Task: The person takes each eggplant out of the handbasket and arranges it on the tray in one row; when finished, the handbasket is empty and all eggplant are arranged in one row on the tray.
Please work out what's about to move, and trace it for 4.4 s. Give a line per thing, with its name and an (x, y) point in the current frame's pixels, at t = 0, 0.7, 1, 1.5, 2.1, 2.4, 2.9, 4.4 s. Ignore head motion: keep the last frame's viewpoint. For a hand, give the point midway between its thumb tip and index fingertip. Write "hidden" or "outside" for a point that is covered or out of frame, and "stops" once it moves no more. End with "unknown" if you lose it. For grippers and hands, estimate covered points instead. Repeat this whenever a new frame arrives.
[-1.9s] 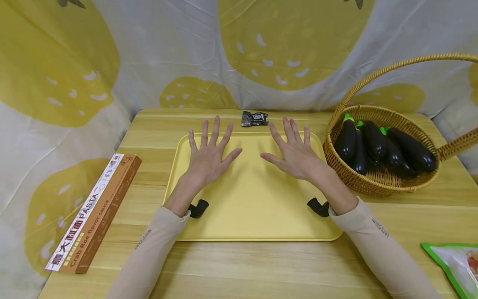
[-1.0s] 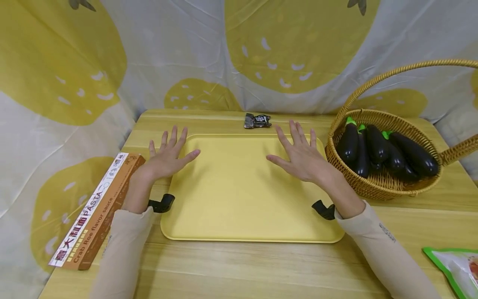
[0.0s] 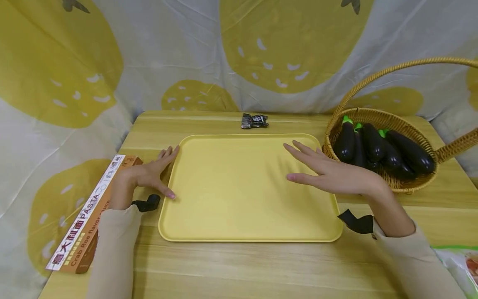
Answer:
dark purple eggplant: (373, 142) (373, 142) (373, 142) (373, 142) (373, 143) (373, 143) (374, 140) (327, 155)
right hand: (284, 159) (363, 137) (372, 121) (367, 126) (367, 129) (368, 129) (368, 128) (315, 143)

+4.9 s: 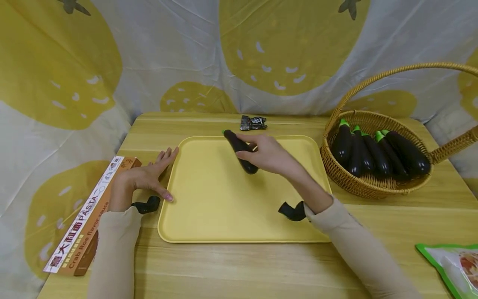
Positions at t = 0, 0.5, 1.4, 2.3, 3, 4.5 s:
dark purple eggplant: (241, 152) (204, 161) (187, 167) (182, 168) stops
right hand: (230, 144) (193, 153) (181, 158) (178, 157) (177, 157) (356, 126)

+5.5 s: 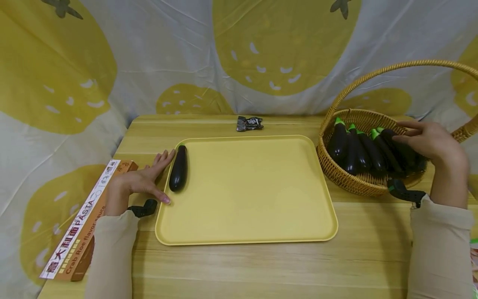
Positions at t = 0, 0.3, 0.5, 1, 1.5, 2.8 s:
dark purple eggplant: (401, 149) (401, 149) (403, 150) (399, 149) (398, 149) (389, 152)
right hand: (395, 125) (396, 128) (394, 129) (391, 135) (393, 135) (375, 134)

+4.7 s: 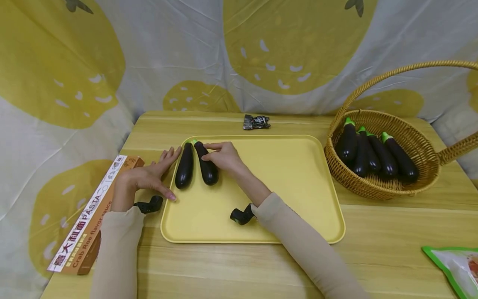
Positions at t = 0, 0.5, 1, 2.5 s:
dark purple eggplant: (206, 163) (202, 164) (198, 168) (197, 168)
right hand: (197, 152) (192, 153) (192, 154) (228, 145)

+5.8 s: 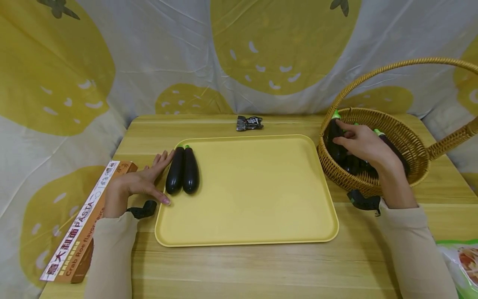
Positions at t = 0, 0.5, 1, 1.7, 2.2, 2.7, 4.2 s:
dark purple eggplant: (336, 139) (342, 140) (360, 156) (279, 163) (225, 164) (209, 166) (207, 166)
right hand: (329, 128) (338, 127) (349, 148) (267, 154) (215, 155) (199, 158) (200, 159)

